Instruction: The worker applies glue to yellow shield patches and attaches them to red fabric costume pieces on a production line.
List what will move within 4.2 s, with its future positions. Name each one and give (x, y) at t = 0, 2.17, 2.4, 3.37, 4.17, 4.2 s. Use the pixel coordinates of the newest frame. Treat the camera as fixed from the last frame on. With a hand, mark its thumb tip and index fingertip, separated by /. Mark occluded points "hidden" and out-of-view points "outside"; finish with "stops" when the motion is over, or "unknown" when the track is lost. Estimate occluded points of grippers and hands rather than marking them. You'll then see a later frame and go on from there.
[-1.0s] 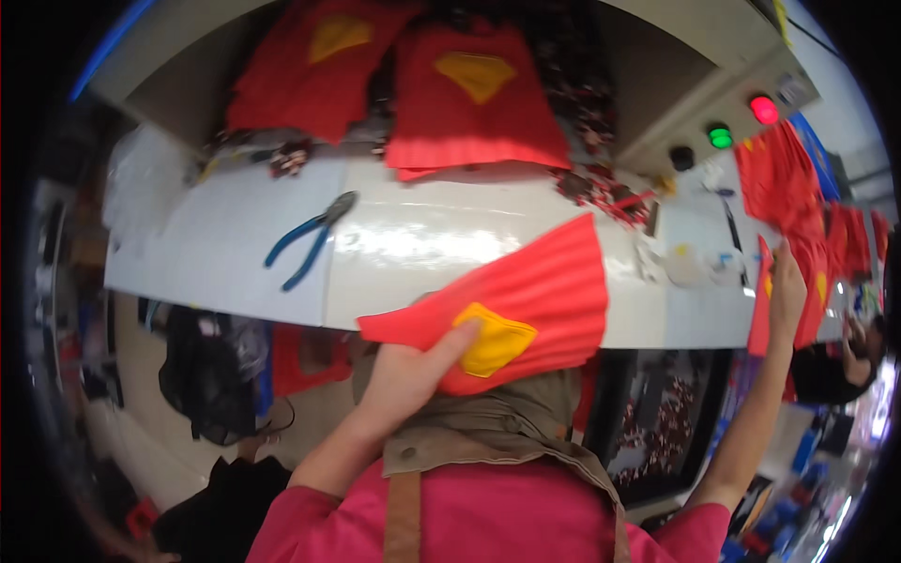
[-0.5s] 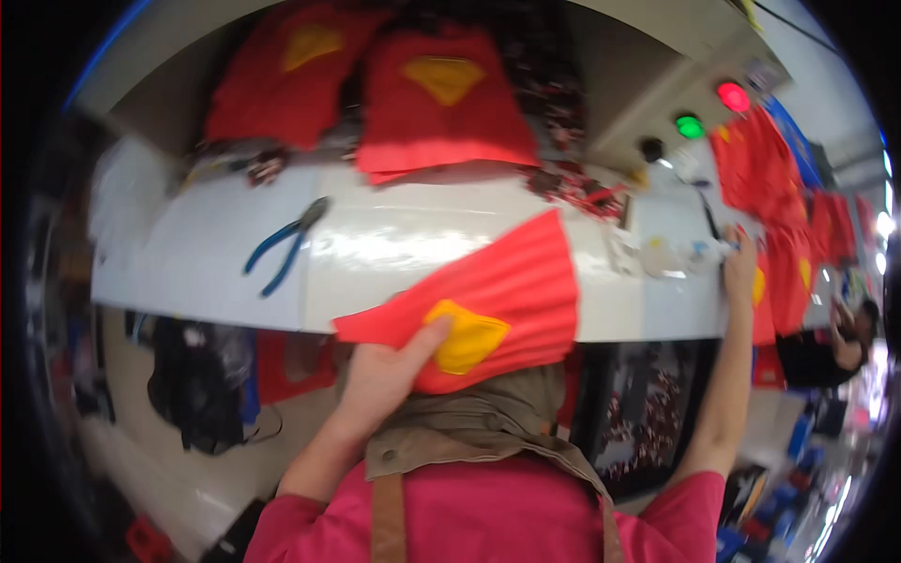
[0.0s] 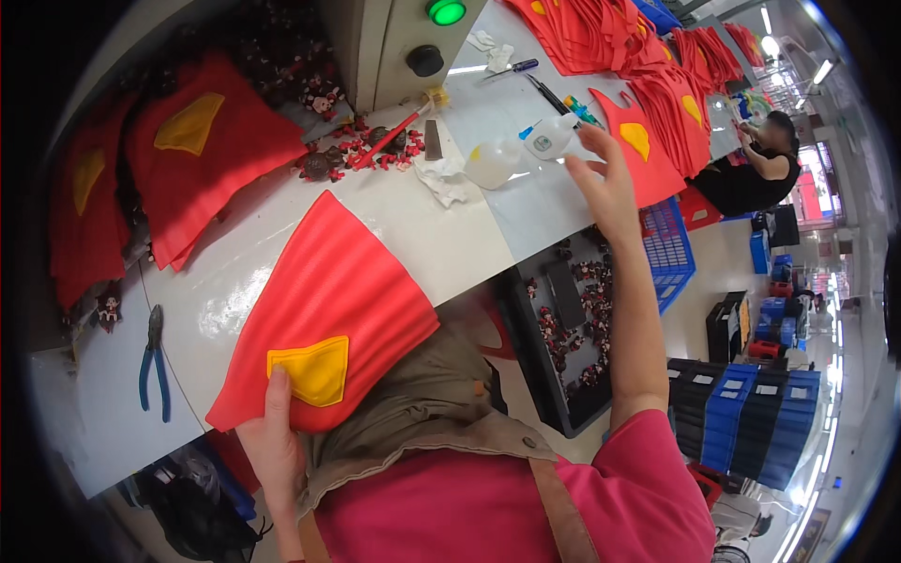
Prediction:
red cape with yellow shield patch: (327, 321) (329, 314) (297, 309) (331, 321) (303, 339) (302, 344)
white glue bottle with dark label: (549, 138) (614, 206) (544, 216) (525, 262) (720, 144) (749, 124)
left hand: (272, 372)/(258, 349) (269, 367)/(259, 347) (250, 368)/(229, 337) (274, 380)/(273, 360) (264, 385)/(267, 363) (265, 389)/(267, 366)
right hand: (580, 154)/(588, 130) (576, 225)/(581, 198) (522, 248)/(531, 214) (504, 288)/(512, 251) (664, 197)/(674, 106) (690, 171)/(698, 80)

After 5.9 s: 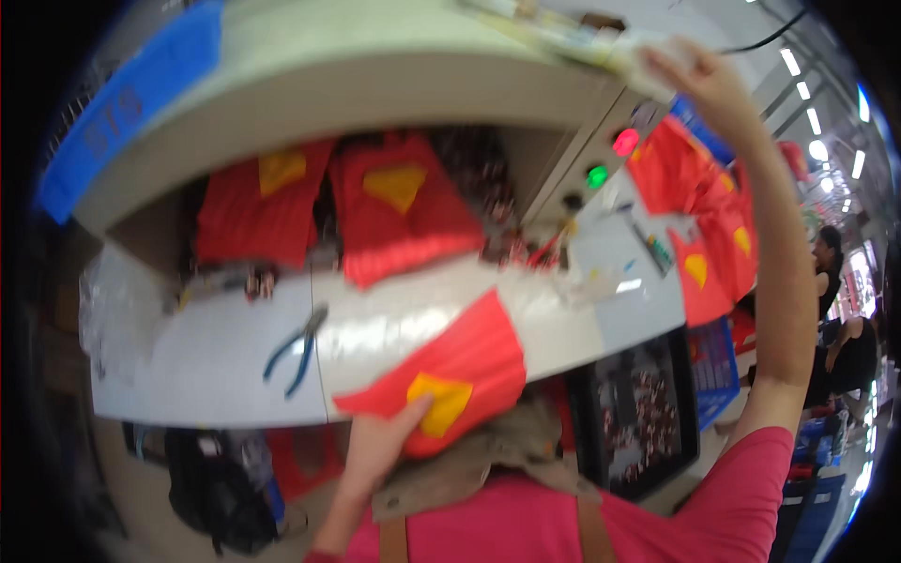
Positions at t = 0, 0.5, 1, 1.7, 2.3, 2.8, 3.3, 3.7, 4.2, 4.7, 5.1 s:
red cape with yellow shield patch: (450, 377) (472, 409) (479, 417) (480, 423) (474, 420) (471, 418) hidden hidden hidden (479, 421) (485, 422)
white glue bottle with dark label: (648, 59) (653, 346) (551, 419) (533, 427) (531, 429) (525, 428) (524, 427) (520, 429) (526, 429) (556, 417) (627, 394)
left hand: (420, 398)/(412, 379) (443, 427)/(437, 403) (447, 430)/(443, 405) (429, 424)/(435, 409) stops
right hand: (666, 57)/(667, 58) (674, 361)/(636, 333) (561, 438)/(568, 400) (537, 444)/(548, 415) (532, 443)/(543, 417) (528, 442)/(538, 416) (526, 441)/(535, 414) (524, 439)/(534, 414) (528, 441)/(538, 415) (559, 430)/(565, 404) (650, 398)/(629, 369)

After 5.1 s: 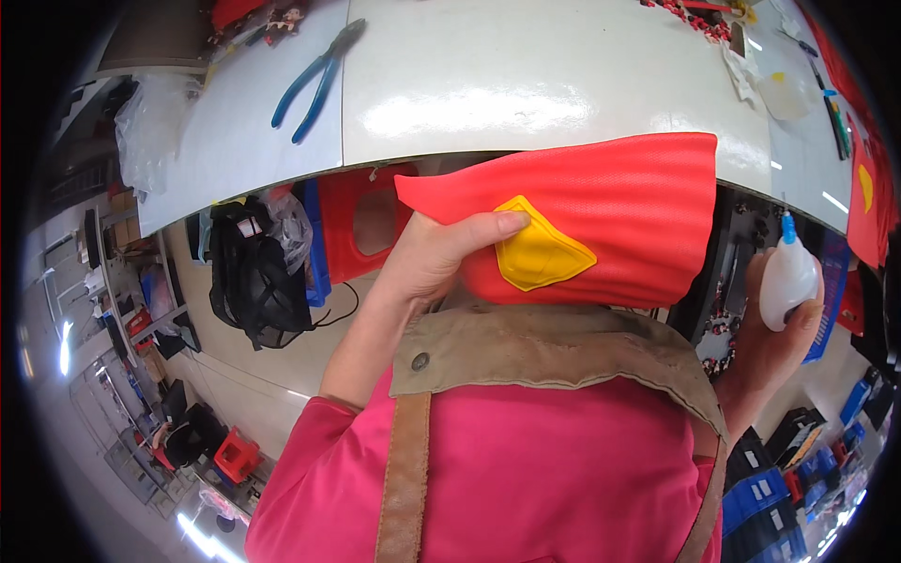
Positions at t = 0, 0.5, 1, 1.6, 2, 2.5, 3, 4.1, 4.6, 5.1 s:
red cape with yellow shield patch: (584, 220) (574, 204) (558, 173) (572, 154) (546, 125) (555, 116) (551, 121) (603, 112) (594, 117) (591, 121)
white glue bottle with dark label: (787, 281) (802, 274) (820, 285) (854, 310) (860, 238) (841, 146) stops
translucent glue bottle with yellow mark: (783, 96) (783, 96) (783, 96) (783, 96) (783, 96) (783, 96) (783, 96) (770, 212) (714, 196) (705, 192)
left hand: (519, 216)/(520, 176) (492, 205)/(498, 173) (431, 183)/(452, 145) (401, 170)/(446, 124) (436, 140)/(451, 103) (447, 110)/(470, 93) (445, 119)/(464, 92) (529, 128)/(537, 100) (529, 135)/(548, 111) (532, 135)/(552, 114)
right hand: (815, 310)/(791, 247) (833, 295)/(800, 242) (845, 310)/(801, 268) (856, 333)/(837, 280) (849, 234)/(852, 222) (826, 147)/(844, 155) (759, 125)/(804, 116) (756, 258)/(787, 190) (686, 228)/(727, 172) (681, 226)/(723, 169)

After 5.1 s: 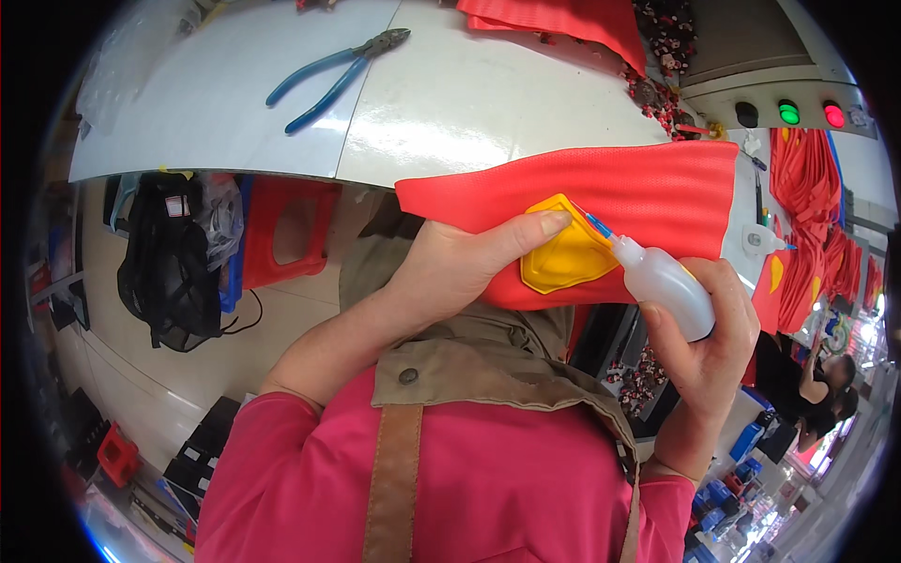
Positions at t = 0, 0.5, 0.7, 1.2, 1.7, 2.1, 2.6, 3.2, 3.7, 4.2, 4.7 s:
red cape with yellow shield patch: (597, 218) (598, 221) (597, 219) (594, 213) (584, 215) (560, 230) (573, 242) (608, 224) (632, 223) (607, 210) (599, 218)
translucent glue bottle with yellow mark: (664, 289) (666, 287) (678, 293) (747, 329) (766, 302) (737, 191) stops
left hand: (551, 217)/(562, 199) (555, 219)/(566, 202) (555, 216)/(564, 198) (536, 203)/(540, 174) (496, 201)/(499, 164) (492, 204)/(502, 186) (513, 217)/(512, 183) (495, 197)/(509, 191) (544, 211)/(544, 175) (545, 214)/(548, 184) (546, 218)/(551, 195)
right hand: (639, 307)/(678, 273) (640, 305)/(680, 271) (648, 313)/(688, 279) (758, 354)/(744, 296) (756, 298)/(759, 285) (724, 191)/(736, 198) (746, 283)/(775, 271) (569, 315)/(584, 287) (585, 330)/(597, 312) (580, 317)/(594, 305) (585, 319)/(592, 310)

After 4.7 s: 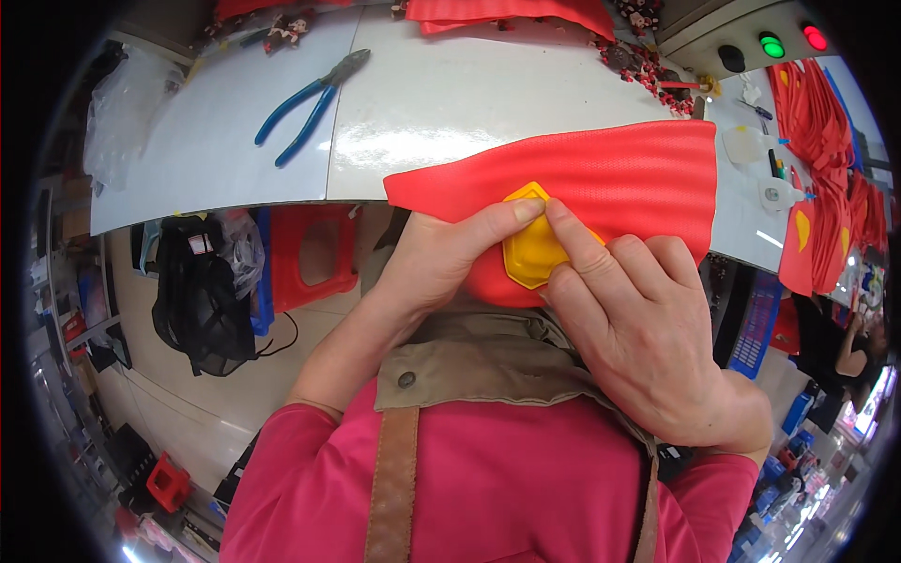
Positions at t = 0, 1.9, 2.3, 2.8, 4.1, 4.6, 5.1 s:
right hand: (582, 302)/(584, 292) (577, 311)/(581, 308) (575, 306)/(583, 306) (567, 302)/(581, 303) (532, 314)/(542, 259) (537, 299)/(547, 246) (536, 294)/(548, 250)

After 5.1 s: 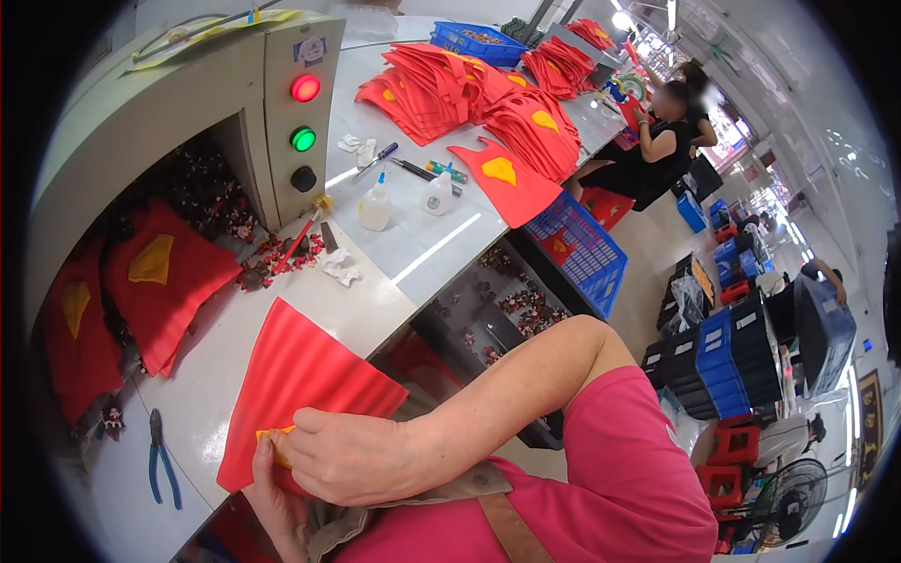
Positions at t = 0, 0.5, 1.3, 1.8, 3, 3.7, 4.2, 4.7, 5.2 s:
red cape with yellow shield patch: (300, 386) (301, 384) (305, 382) (292, 396) (276, 436) (274, 437) (271, 435) (261, 423) (272, 423)
left hand: (257, 441)/(264, 432) (258, 441)/(266, 433) (255, 444)/(267, 431) (271, 436)/(263, 419) (226, 461)/(227, 435) (224, 461)/(218, 427) (222, 455)/(215, 431) (226, 457)/(208, 437) (234, 451)/(222, 434)
right hand: (322, 475)/(304, 449) (322, 475)/(312, 452) (324, 476)/(314, 452) (336, 467)/(331, 458) (317, 461)/(281, 393) (315, 485)/(283, 397) (311, 475)/(277, 391) (303, 421)/(282, 362) (318, 422)/(299, 379)

